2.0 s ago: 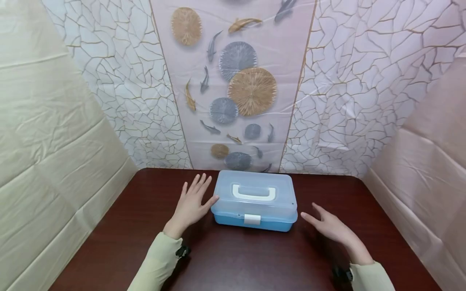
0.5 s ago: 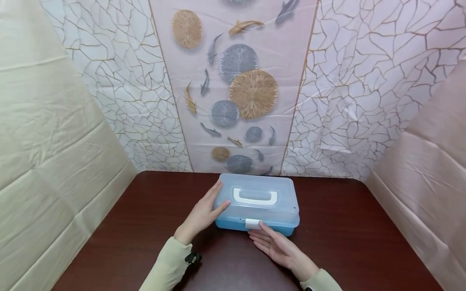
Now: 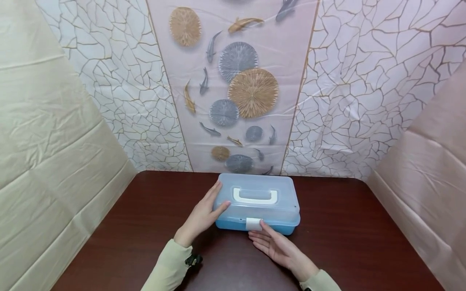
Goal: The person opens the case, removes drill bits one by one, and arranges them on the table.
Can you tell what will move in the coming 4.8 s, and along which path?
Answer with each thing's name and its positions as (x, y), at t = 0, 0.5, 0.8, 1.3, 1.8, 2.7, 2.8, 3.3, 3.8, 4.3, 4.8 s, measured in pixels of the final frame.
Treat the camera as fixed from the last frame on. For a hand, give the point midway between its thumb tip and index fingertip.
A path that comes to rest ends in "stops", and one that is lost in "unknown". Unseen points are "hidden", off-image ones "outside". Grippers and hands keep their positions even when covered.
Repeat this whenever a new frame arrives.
blue plastic case with translucent lid: (257, 205) (257, 205) (257, 206) (257, 206) (256, 206) (256, 205) (256, 206) (256, 216) (256, 223) stops
right hand: (262, 224) (263, 225) (263, 224) (261, 222) (260, 223) (256, 235) (255, 236) (257, 252) (255, 260) stops

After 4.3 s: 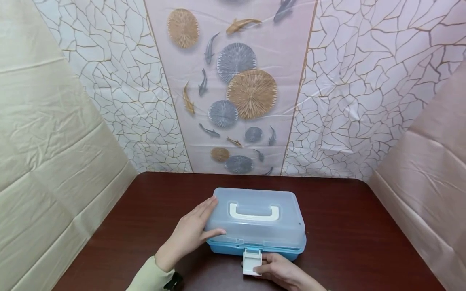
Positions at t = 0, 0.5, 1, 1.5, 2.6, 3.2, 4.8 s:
left hand: (226, 214) (227, 195) (228, 182) (226, 169) (227, 154) (220, 148) unknown

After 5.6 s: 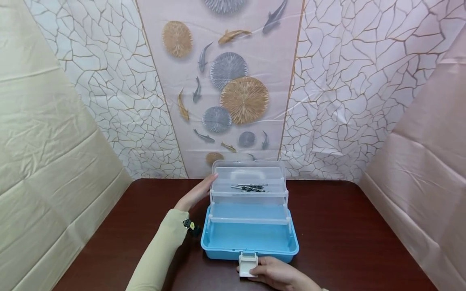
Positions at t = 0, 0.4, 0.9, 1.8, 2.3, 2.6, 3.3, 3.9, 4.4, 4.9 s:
right hand: (250, 265) (249, 265) (249, 265) (249, 266) (250, 267) (253, 267) (300, 251) (295, 215) (283, 224) (283, 225)

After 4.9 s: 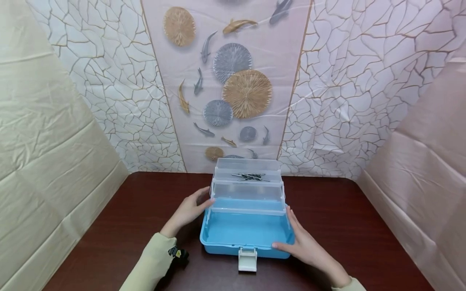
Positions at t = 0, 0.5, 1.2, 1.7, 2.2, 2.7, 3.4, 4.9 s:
left hand: (217, 191) (213, 168) (247, 156) (260, 166) (260, 176) (260, 178) (258, 179) (236, 166)

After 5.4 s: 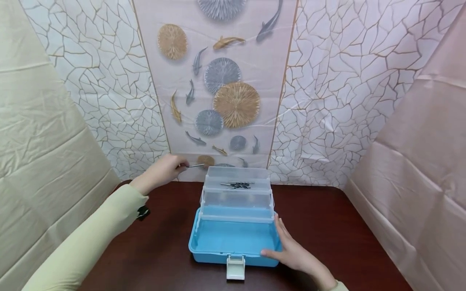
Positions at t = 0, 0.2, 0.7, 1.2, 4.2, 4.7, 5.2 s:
thin silver drill bit: (191, 167) (181, 166) (145, 181) (115, 202) hidden hidden (106, 228)
left hand: (193, 168) (181, 169) (148, 184) (120, 206) unknown

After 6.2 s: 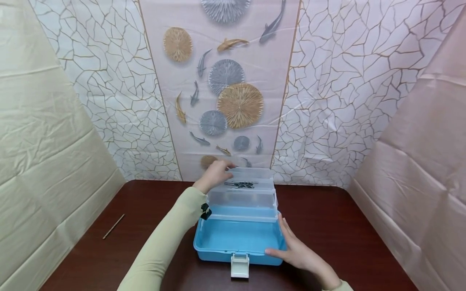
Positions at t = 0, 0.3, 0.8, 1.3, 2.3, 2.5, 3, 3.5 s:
black twist drill bit: hidden hidden hidden (243, 185) (244, 179) (242, 175) (224, 163) (196, 160)
left hand: (239, 171) (249, 177) (252, 185) (250, 185) (252, 179) (250, 176) (233, 163) (203, 161)

